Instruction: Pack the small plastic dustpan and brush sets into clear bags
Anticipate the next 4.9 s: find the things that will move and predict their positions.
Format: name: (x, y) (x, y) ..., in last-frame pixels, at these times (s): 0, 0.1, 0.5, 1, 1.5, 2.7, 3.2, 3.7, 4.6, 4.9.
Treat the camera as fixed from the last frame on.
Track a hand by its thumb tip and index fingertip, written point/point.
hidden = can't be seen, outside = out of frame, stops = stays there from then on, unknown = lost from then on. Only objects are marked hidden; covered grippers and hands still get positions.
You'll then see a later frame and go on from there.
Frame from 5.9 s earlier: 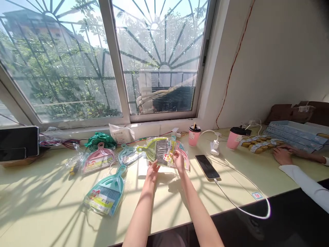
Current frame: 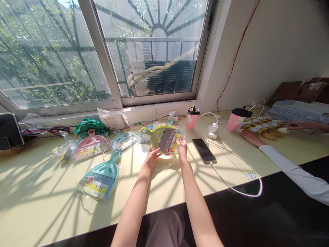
green dustpan and brush set in clear bag: (163, 139) (163, 139) (163, 139) (162, 138) (163, 139) (160, 139) (164, 139) (165, 139) (160, 140) (151, 156)
yellow and white label card: hidden (173, 145) (171, 144) (168, 143) (168, 143) (166, 144) (168, 142) (169, 139) (165, 139) (153, 153)
left hand: (162, 149)/(157, 140) (162, 149)/(157, 140) (162, 149)/(158, 144) (162, 148)/(160, 141) (165, 151)/(159, 139) (164, 149)/(161, 144) (158, 147)/(149, 143) (178, 159)/(175, 151) (168, 155)/(168, 150) (154, 145)/(148, 142)

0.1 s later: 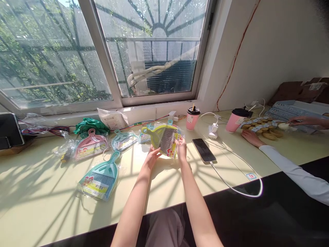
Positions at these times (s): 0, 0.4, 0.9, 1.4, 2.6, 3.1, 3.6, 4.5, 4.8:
green dustpan and brush set in clear bag: (163, 139) (163, 138) (162, 138) (163, 139) (160, 139) (164, 139) (165, 139) (160, 139) (151, 156)
yellow and white label card: (173, 145) (171, 144) (168, 143) (168, 143) (166, 144) (168, 142) (169, 139) (165, 139) (153, 153)
left hand: (162, 148)/(157, 140) (162, 148)/(158, 144) (162, 148)/(160, 140) (165, 151)/(159, 139) (164, 149)/(161, 144) (158, 147)/(149, 143) (178, 159)/(175, 151) (168, 155)/(168, 150) (154, 145)/(148, 142)

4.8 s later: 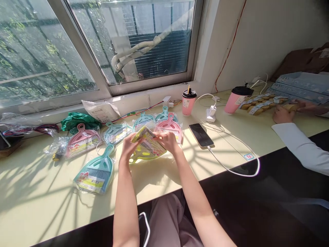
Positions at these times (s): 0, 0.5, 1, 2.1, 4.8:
green dustpan and brush set in clear bag: (146, 146) (145, 149) (148, 148) (148, 152) (151, 151)
left hand: (147, 135)/(142, 132) (143, 136)/(139, 137) (141, 136)/(136, 132) (140, 138)/(137, 138) (137, 136)/(137, 138)
right hand: (155, 138)/(151, 135) (147, 139)/(148, 135) (154, 135)/(155, 126) (156, 133)/(155, 134) (156, 136)/(157, 133)

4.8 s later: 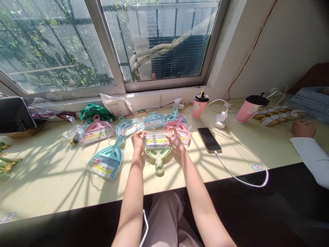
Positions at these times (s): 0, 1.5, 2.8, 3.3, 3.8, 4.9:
right hand: (165, 134)/(166, 132) (168, 133)/(172, 132) (168, 132)/(172, 131) (168, 135)/(173, 131) (168, 132)/(168, 129) (160, 140)/(165, 130)

